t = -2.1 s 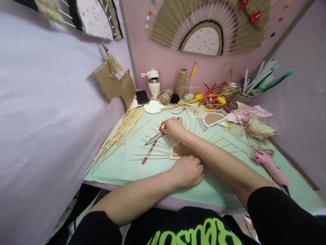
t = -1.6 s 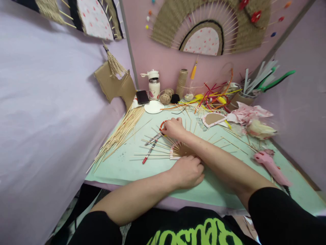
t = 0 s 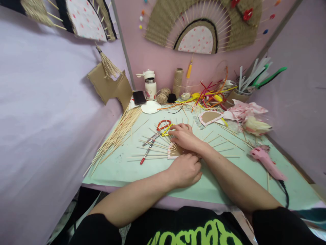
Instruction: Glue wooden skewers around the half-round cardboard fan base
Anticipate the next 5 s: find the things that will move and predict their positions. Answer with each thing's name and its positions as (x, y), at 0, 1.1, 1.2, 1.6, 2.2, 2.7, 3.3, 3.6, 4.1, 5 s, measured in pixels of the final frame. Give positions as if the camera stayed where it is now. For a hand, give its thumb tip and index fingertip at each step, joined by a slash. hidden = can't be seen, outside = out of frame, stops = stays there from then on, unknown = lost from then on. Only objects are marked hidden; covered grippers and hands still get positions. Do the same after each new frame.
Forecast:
right hand: (172, 137)/(168, 136) (169, 139)/(165, 136) (169, 139)/(165, 137) (169, 139)/(165, 137) (170, 139)/(164, 136) (169, 139)/(164, 137) (169, 140)/(163, 139) (166, 140)/(165, 140) (162, 133)/(163, 137) (162, 133)/(164, 137)

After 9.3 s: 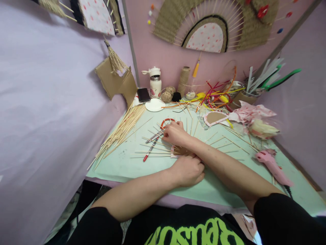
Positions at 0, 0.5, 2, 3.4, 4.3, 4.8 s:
left hand: (205, 173)/(199, 168) (205, 173)/(199, 168) (203, 172)/(200, 166) (204, 173)/(202, 166) (212, 190)/(203, 185) (213, 192)/(202, 188)
right hand: (164, 137)/(166, 139) (164, 137)/(167, 140) (161, 140)/(163, 143) (158, 145)/(161, 148) (160, 149)/(164, 153) (157, 150)/(161, 153)

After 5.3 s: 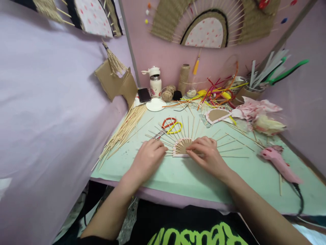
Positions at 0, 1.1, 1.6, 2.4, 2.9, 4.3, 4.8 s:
pink hot glue gun: (279, 161) (279, 161) (279, 161) (279, 161) (279, 161) (280, 158) (275, 155)
left hand: (168, 153)/(170, 153) (163, 151)/(163, 153) (141, 139)/(145, 138) (130, 143)/(135, 139) (130, 147)/(137, 140) (126, 140)/(128, 136) (136, 128)/(138, 126)
right hand: (187, 150)/(187, 152) (188, 157)/(186, 159) (197, 155)/(194, 155) (222, 158)/(222, 159) (221, 157)/(220, 158) (268, 158)/(278, 163) unknown

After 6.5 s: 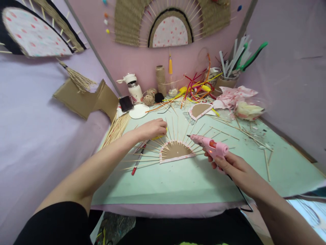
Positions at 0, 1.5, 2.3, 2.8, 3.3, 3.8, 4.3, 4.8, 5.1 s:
pink hot glue gun: (212, 148) (179, 146) (180, 144) (180, 145) (178, 145) (180, 146) stops
wooden skewer: (169, 135) (146, 134) stops
left hand: (165, 132)/(164, 136) (137, 127)/(140, 127) (138, 127)/(140, 128) stops
right hand: (213, 156)/(210, 163) (179, 147)/(184, 156) (179, 146)/(186, 155) (179, 147)/(186, 156) (178, 147)/(185, 156) (179, 148)/(186, 157) (180, 150)/(187, 159) stops

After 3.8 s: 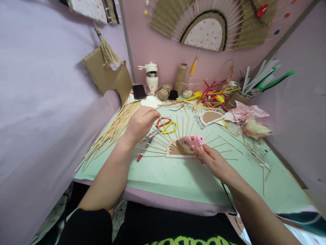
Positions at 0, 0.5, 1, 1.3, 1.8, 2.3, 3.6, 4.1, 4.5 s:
pink hot glue gun: (195, 144) (196, 144) (196, 145) (196, 145) (214, 143) hidden (262, 164) stops
wooden skewer: (167, 125) (167, 125) (167, 125) (167, 125) (169, 129) (177, 132) stops
left hand: (160, 116)/(161, 118) (160, 116)/(160, 118) (161, 116)/(161, 118) (161, 117)/(161, 118) (162, 119)/(162, 120) (171, 123)/(171, 127) (172, 129)/(170, 133) stops
right hand: (194, 145)/(195, 155) (194, 147)/(196, 157) (195, 148)/(198, 159) (195, 148)/(198, 159) (216, 147)/(209, 155) unknown

